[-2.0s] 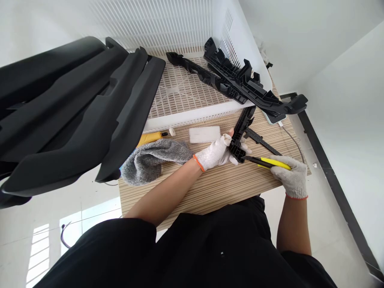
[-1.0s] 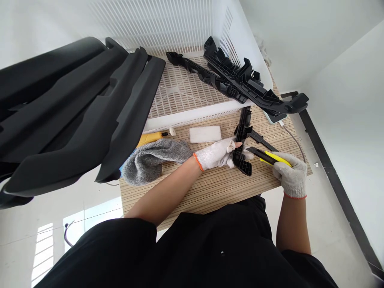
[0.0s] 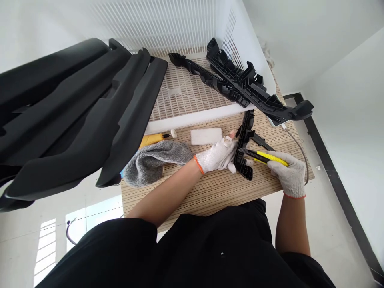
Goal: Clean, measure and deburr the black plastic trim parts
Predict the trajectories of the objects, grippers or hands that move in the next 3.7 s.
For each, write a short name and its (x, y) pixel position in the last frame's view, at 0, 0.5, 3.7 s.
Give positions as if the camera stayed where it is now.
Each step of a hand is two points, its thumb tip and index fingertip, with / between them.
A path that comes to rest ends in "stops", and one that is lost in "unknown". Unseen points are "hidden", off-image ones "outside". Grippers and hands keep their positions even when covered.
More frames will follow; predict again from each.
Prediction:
left hand: (235, 132)/(252, 145) (240, 135)/(253, 145) (247, 140)/(254, 148)

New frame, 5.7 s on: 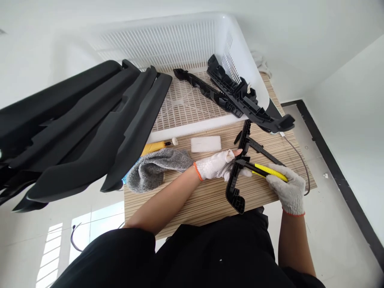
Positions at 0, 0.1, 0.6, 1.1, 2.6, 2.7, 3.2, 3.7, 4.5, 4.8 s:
yellow and black utility knife: (262, 170) (261, 174) (263, 173) (262, 172) hidden (263, 173) (283, 173) (265, 170) (266, 169) (267, 167)
left hand: (243, 149)/(251, 160) (243, 149)/(251, 160) (249, 157)/(253, 163) (249, 158)/(250, 162) (246, 166)/(243, 158) (246, 162)/(243, 159) (244, 176)/(245, 159) (247, 148)/(244, 158) stops

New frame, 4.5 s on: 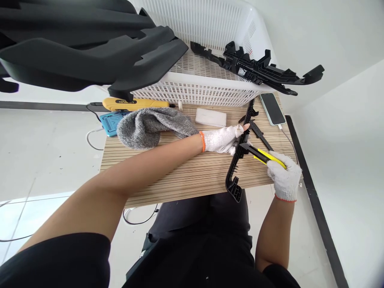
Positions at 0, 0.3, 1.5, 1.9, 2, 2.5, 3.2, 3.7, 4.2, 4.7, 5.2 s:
left hand: (251, 125)/(250, 137) (253, 126)/(249, 137) (249, 145)/(246, 144) (255, 122)/(250, 141) (254, 122)/(249, 142) (254, 123)/(251, 143) (252, 123)/(249, 141) (252, 124)/(249, 141) (253, 125)/(250, 141) (250, 125)/(251, 143) (249, 126)/(251, 142)
right hand: (267, 160)/(269, 152) (267, 160)/(270, 152) (274, 163)/(275, 155) (268, 161)/(272, 153) (267, 161)/(271, 153) (265, 159)/(269, 150) (265, 159)/(272, 150) (264, 160)/(270, 150) (266, 160)/(271, 151) (265, 160)/(270, 151) (268, 159)/(274, 151)

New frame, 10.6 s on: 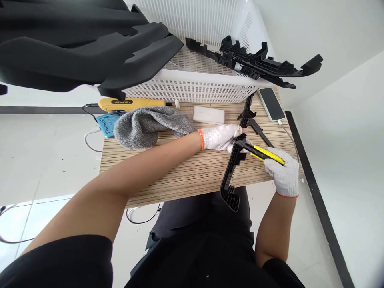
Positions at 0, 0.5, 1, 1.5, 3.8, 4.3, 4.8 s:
left hand: (246, 133)/(247, 136) (241, 139)/(244, 137) (250, 121)/(251, 137) (248, 132)/(251, 136) unknown

